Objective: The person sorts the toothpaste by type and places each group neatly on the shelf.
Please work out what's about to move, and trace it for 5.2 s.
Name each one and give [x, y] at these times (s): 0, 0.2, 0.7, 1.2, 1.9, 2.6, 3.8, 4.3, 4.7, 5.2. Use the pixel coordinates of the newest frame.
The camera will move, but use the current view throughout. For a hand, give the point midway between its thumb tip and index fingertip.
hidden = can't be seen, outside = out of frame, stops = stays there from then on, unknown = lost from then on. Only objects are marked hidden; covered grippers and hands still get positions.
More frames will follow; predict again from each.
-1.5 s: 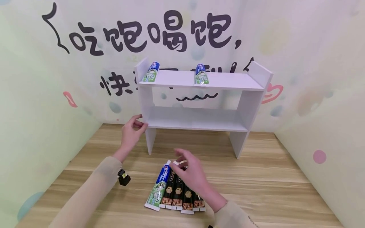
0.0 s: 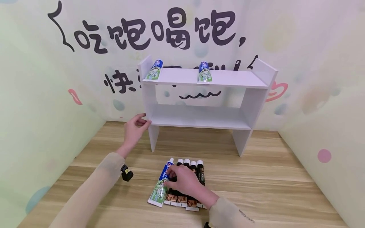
blue and green toothpaste tube: [162, 184] [162, 181] [162, 180] [162, 179] [162, 178] [160, 178] [166, 166] [172, 158] [176, 158] [184, 157]
right hand: [165, 179] [163, 177] [162, 172] [162, 174] [161, 178] [158, 185] [166, 168] [171, 161] [174, 162] [183, 160]

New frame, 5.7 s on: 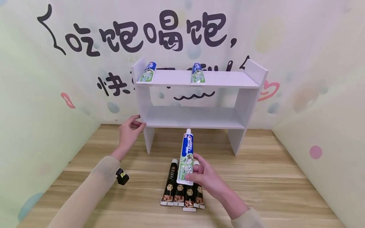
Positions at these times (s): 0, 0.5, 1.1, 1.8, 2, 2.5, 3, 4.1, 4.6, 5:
blue and green toothpaste tube: [186, 158] [205, 142] [224, 115] [238, 89] [241, 83] [245, 69] [244, 72] [236, 79] stops
right hand: [187, 164] [204, 151] [222, 124] [235, 98] [238, 91] [243, 77] [245, 74] [238, 84] [233, 86] [235, 87]

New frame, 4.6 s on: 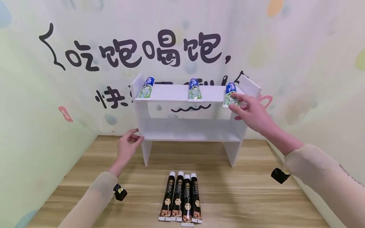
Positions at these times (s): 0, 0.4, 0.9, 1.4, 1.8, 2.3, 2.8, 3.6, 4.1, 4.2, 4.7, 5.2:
right hand: [228, 101] [230, 102] [230, 100] [231, 98] [231, 98] [234, 97] [230, 121] [212, 161] [210, 166] [209, 168] [206, 177] [201, 184]

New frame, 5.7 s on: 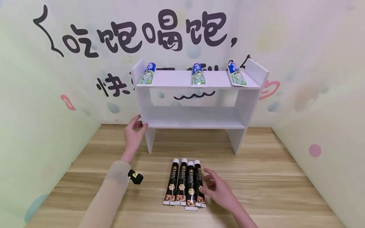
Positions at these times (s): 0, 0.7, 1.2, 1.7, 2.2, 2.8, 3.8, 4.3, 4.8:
black toothpaste tube with white cap: [199, 183] [200, 183] [201, 183] [203, 182] [203, 181] [202, 179] [202, 176] [204, 169] [204, 160]
right hand: [200, 178] [196, 183] [199, 183] [202, 183] [206, 183] [206, 184] [206, 184] [207, 178] [206, 170]

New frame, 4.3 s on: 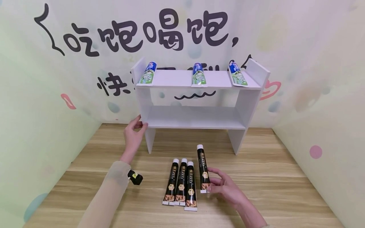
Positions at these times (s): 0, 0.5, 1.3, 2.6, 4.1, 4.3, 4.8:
black toothpaste tube with white cap: [204, 169] [204, 160] [194, 138] [172, 105] [162, 115] stops
right hand: [207, 178] [206, 171] [197, 148] [174, 111] [164, 120] stops

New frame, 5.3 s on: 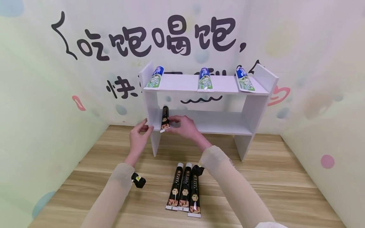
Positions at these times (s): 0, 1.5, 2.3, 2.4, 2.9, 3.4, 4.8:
right hand: [167, 125] [165, 123] [180, 125] [182, 128] [190, 139] [193, 158] [194, 189]

